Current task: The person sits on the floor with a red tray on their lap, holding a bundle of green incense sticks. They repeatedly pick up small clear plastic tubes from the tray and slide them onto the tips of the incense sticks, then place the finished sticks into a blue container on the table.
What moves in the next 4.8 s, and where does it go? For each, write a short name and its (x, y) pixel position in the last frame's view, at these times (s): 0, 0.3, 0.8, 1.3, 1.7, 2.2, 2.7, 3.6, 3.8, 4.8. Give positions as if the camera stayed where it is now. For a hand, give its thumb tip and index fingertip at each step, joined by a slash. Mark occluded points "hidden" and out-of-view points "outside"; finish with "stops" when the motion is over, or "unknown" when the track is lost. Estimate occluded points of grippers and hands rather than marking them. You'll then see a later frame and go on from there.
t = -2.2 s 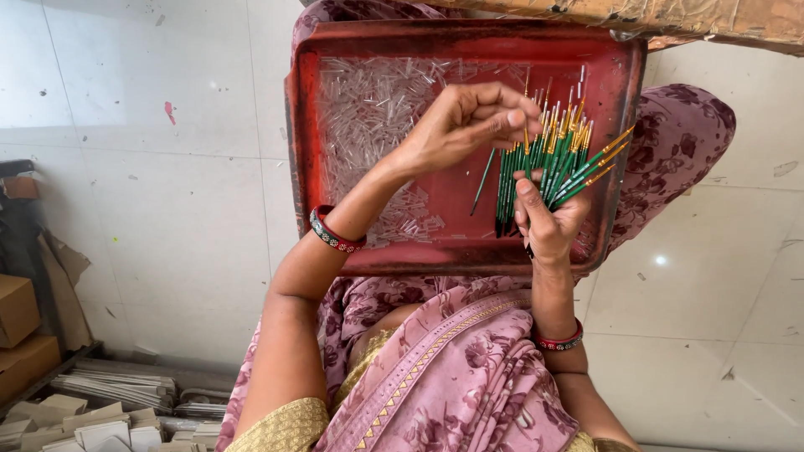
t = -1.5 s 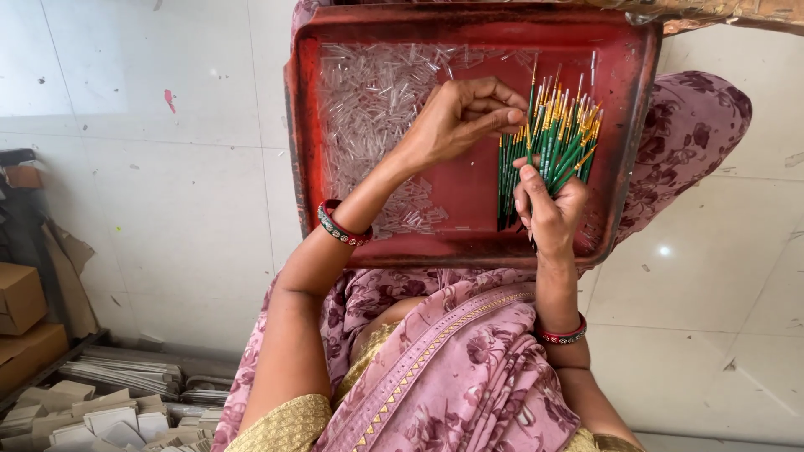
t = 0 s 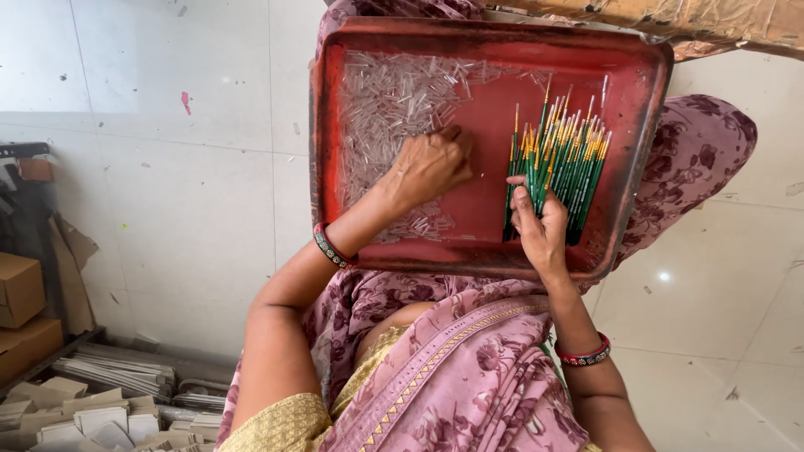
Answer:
small bunch of green brushes: (538, 183) (543, 185) (566, 177) (570, 186) (571, 187) (592, 164) (580, 189) (578, 188) (577, 189) (536, 190)
left hand: (466, 166)/(449, 154) (438, 74)/(450, 64) (456, 84)/(457, 90) (525, 119)/(546, 110) (533, 122)/(545, 119) (522, 137)/(522, 124) (534, 108)/(554, 104) (534, 111)/(552, 105) (532, 107)/(548, 103) (508, 82)/(512, 88)
right hand: (519, 190)/(509, 183) (532, 196)/(515, 198) (561, 178)/(539, 168) (535, 185)/(532, 183) (536, 184)/(534, 181) (582, 169)/(567, 153) (544, 190)/(540, 190) (544, 188)/(534, 185) (544, 189)/(534, 185) (519, 201)/(500, 197)

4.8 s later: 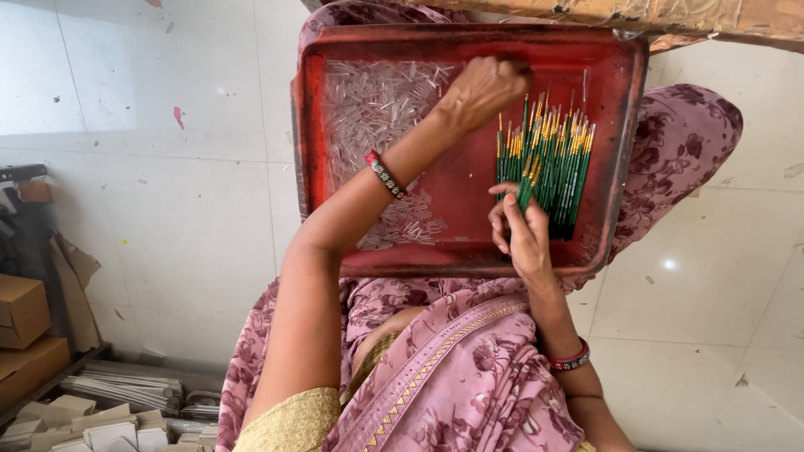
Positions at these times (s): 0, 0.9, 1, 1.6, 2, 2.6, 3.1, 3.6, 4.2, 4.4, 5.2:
small bunch of green brushes: (528, 185) (511, 172) (519, 168) (548, 154) (576, 150) (562, 177) (547, 161) (557, 169) (538, 169) (551, 159) (526, 159)
left hand: (496, 78)/(500, 84) (357, 69)/(375, 68) (388, 70)/(399, 73) (432, 110)/(437, 100) (430, 101)/(439, 95) (511, 100)/(532, 94) (513, 108)/(514, 102) (516, 108)/(530, 101) (522, 115)/(522, 105) (510, 126)/(512, 98) (520, 112)/(529, 115)
right hand: (510, 196)/(492, 194) (512, 188)/(498, 170) (519, 183)/(505, 166) (549, 162)/(532, 153) (577, 154)/(559, 142) (523, 176)/(522, 177) (528, 154)/(532, 152) (529, 172)/(515, 170) (525, 164)/(522, 156) (530, 160)/(548, 141) (522, 173)/(511, 164)

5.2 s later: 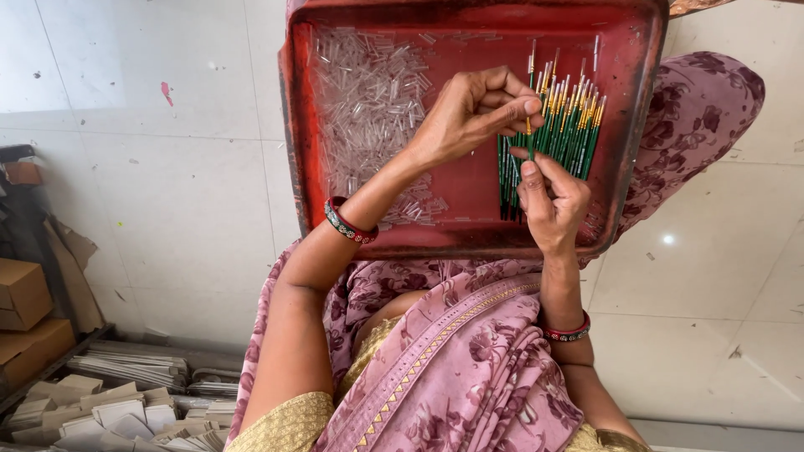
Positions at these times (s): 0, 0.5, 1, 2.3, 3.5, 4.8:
large bundle of green brushes: hidden hidden hidden outside hidden (526, 161)
left hand: (527, 99)/(535, 101) (499, 154)/(467, 131) (502, 171)/(483, 149) (561, 152)/(530, 148) (550, 148)/(516, 145) (544, 181)/(569, 130)
right hand: (526, 162)/(515, 153) (553, 137)/(562, 122) (548, 96)/(525, 59) outside unknown

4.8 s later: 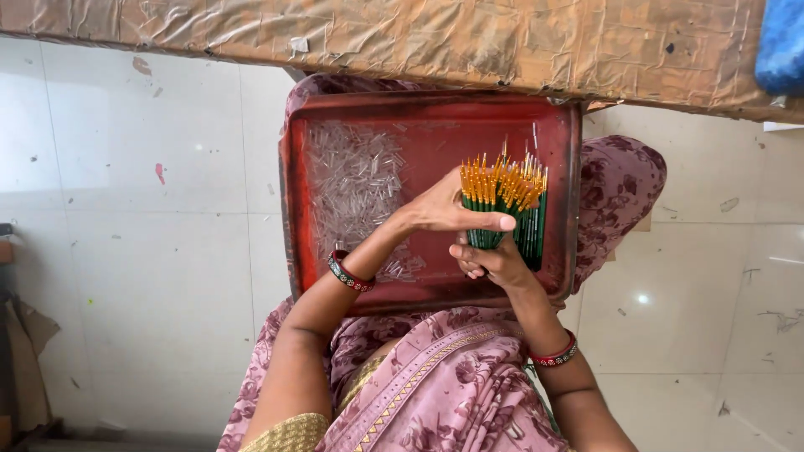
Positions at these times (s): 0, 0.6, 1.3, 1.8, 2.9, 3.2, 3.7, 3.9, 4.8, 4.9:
large bundle of green brushes: (490, 211) (491, 212) (555, 229) (521, 217) (562, 215) (560, 207) (548, 225) (549, 225) (540, 217) (541, 219)
left hand: (505, 226)/(521, 186) (507, 206)/(501, 195) (485, 161)/(530, 166) (386, 133)/(386, 139) (406, 148)/(399, 145) (439, 150)/(441, 144) (476, 144)/(493, 140) (474, 139)/(490, 137) (470, 145)/(485, 143) (469, 142)/(487, 137)
right hand: (458, 249)/(469, 241) (449, 239)/(463, 221) (507, 205)/(515, 209) (475, 210)/(483, 209) (525, 207)/(529, 200) (517, 207)/(522, 199) (489, 226)/(495, 220) stops

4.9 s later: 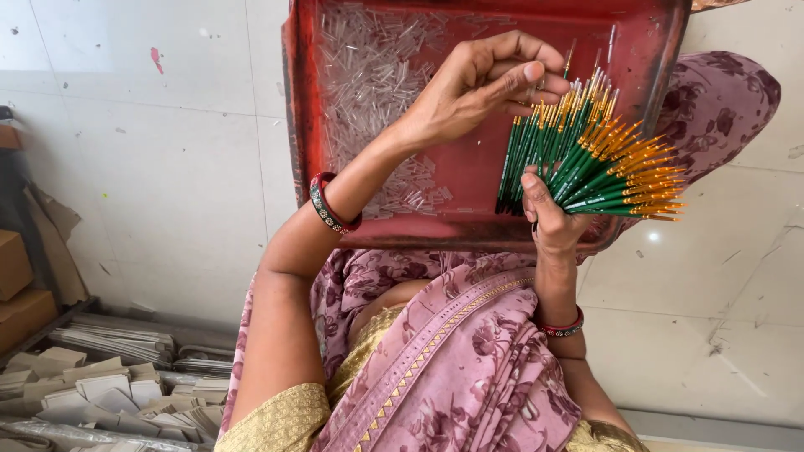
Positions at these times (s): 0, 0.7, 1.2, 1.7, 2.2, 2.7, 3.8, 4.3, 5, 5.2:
large bundle of green brushes: (601, 177) (601, 147) (606, 171) (554, 145) (602, 162) (585, 164) (553, 144) (526, 169) (628, 151) (613, 171)
left hand: (534, 69)/(557, 63) (499, 98)/(505, 66) (534, 71)/(552, 65) (520, 88)/(519, 74) (532, 84)/(547, 74) (533, 95)/(530, 98) (462, 101)/(454, 109) (460, 89)/(451, 78) (529, 101)/(538, 82) (544, 88)/(565, 81)
right hand: (530, 179)/(544, 171) (554, 144)/(569, 134) (533, 175)/(543, 163) (532, 150)/(549, 146) (534, 170)/(546, 158) (523, 169)/(532, 158) (513, 168)/(511, 172) (494, 194)/(490, 196) (567, 154)/(571, 140) (543, 171)/(545, 166)

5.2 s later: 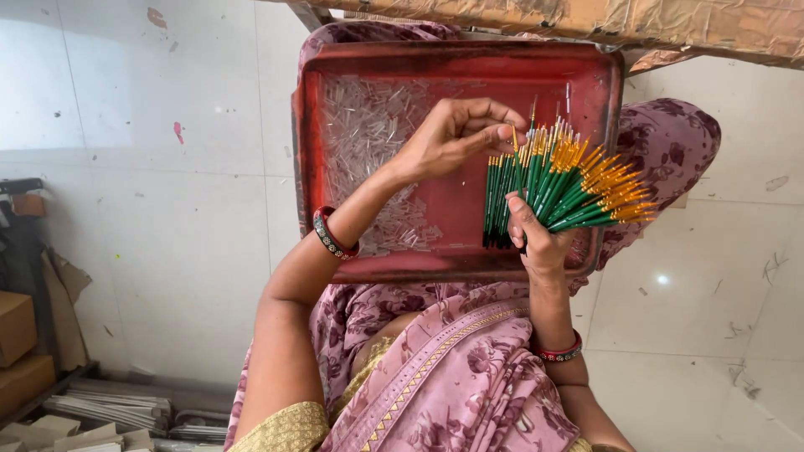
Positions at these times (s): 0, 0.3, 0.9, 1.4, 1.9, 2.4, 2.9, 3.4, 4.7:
large bundle of green brushes: (577, 196) (579, 211) (571, 188) (573, 210) (546, 191) (572, 197) (558, 198) (562, 189) (555, 194)
left hand: (503, 130)/(522, 124) (500, 120)/(521, 111) (487, 147)/(493, 120) (501, 123)/(519, 121) (493, 137)/(497, 116) (502, 136)/(516, 126) (503, 139)/(510, 135) (489, 152)/(486, 138) (476, 151)/(477, 129)
right hand: (517, 200)/(518, 196) (513, 211)/(516, 207) (527, 184)/(534, 180) (512, 211)/(516, 205) (510, 191)/(518, 191) (513, 204)/(514, 200) (503, 203)/(506, 196) (517, 192)/(523, 186) (512, 195)/(519, 190)

